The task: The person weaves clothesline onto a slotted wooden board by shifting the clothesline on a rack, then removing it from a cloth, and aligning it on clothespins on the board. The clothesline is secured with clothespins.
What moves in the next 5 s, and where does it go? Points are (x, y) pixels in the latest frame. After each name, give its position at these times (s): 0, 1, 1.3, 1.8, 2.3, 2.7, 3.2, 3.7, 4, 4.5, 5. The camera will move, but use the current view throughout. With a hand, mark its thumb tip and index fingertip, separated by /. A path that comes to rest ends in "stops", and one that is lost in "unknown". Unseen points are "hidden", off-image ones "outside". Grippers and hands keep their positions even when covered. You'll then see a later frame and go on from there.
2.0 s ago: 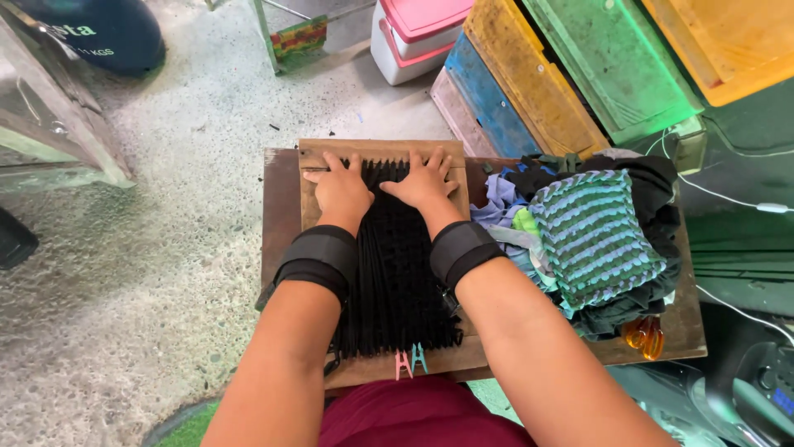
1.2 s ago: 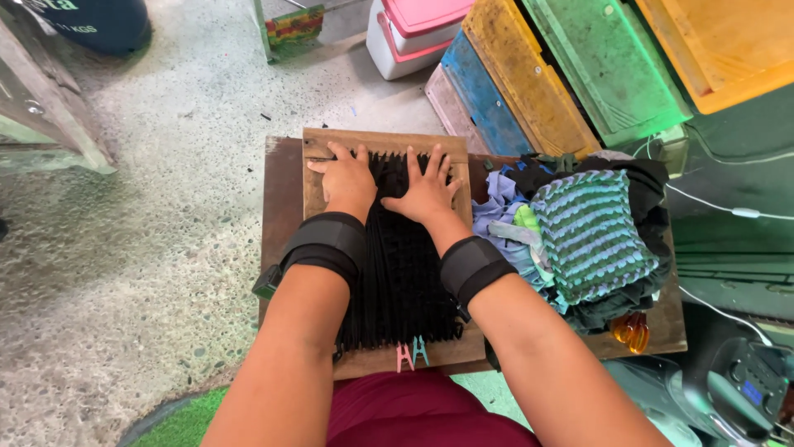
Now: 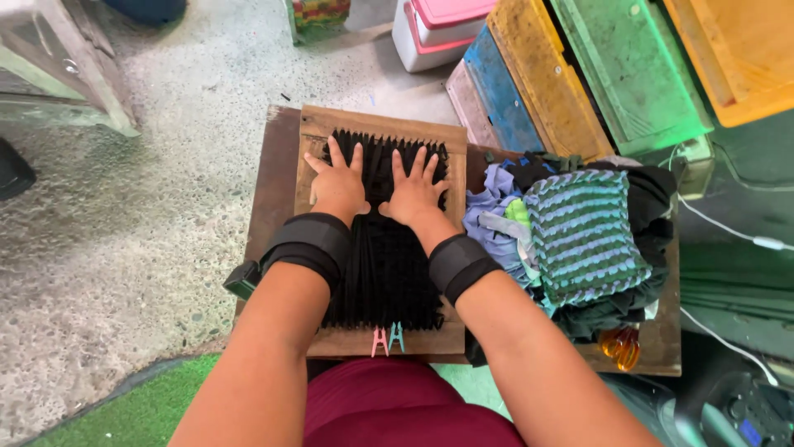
left hand: (370, 211)/(356, 140) (336, 201)/(355, 145) (333, 194)/(355, 144) (324, 197)/(354, 146) (326, 196)/(354, 143) (321, 195)/(354, 142) (331, 195)/(356, 142) (325, 193)/(356, 141) (324, 193)/(356, 142) (325, 192)/(359, 141) (365, 209)/(357, 144)
right hand: (381, 212)/(397, 150) (372, 230)/(375, 196) (371, 229)/(368, 214) (370, 248)/(365, 231) (378, 253)/(365, 242) (378, 260)/(363, 242) (372, 276)/(364, 266) (380, 280)/(363, 266) (378, 282)/(370, 271) (371, 295)/(375, 288) (376, 297)/(373, 287)

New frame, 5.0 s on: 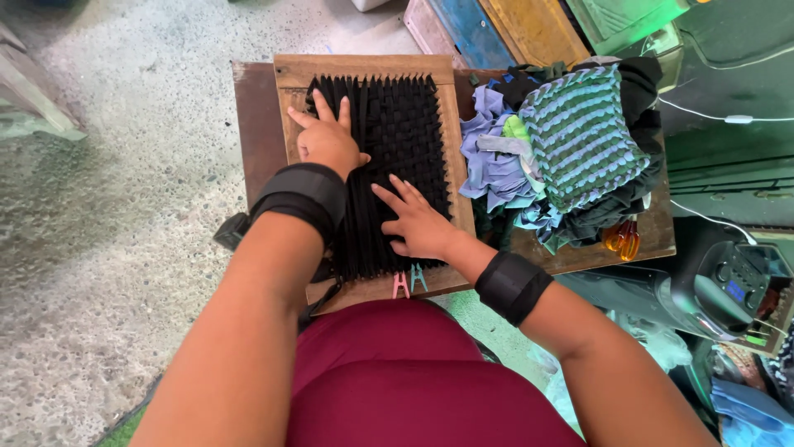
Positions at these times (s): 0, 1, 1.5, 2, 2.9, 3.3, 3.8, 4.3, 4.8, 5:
left hand: (365, 160)/(341, 91) (373, 227)/(383, 186) (375, 229)/(375, 191) (382, 164)/(376, 159) (394, 152)/(384, 124) (390, 138)/(372, 111) (397, 142)/(376, 106) (361, 154)/(372, 122) (369, 170)/(379, 147) (369, 183)/(380, 151)
right hand: (397, 246)/(392, 237) (398, 173)/(384, 170) (408, 183)/(396, 177) (422, 169)/(426, 133) stops

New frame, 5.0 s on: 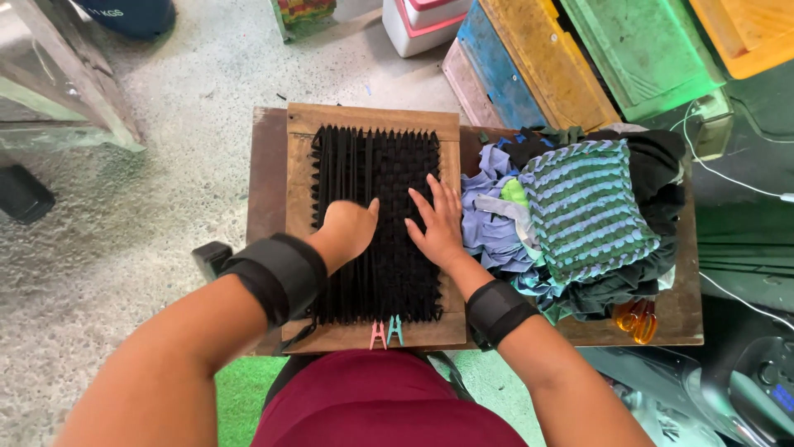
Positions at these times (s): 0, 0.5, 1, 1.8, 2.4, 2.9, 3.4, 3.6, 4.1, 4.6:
teal clothespin: (395, 329) (395, 329) (395, 329) (395, 329) (395, 329) (395, 329) (394, 318) (391, 316) (378, 333) (362, 319)
left hand: (354, 227)/(371, 196) (350, 243)/(368, 214) (338, 259)/(368, 231) (357, 269)/(376, 247) (337, 321)/(374, 281) (327, 323)/(368, 282) (329, 322)/(367, 280) (330, 324)/(367, 280) (331, 325)/(368, 288) (332, 312)/(364, 301)
right hand: (406, 222)/(409, 190) (406, 220)/(410, 189) (407, 220)/(410, 190) (408, 217)/(411, 186) (409, 222)/(411, 192) (389, 337)/(411, 334) (403, 338)/(398, 330) (393, 340)/(392, 329) (383, 351)/(394, 345) (361, 337)/(372, 334)

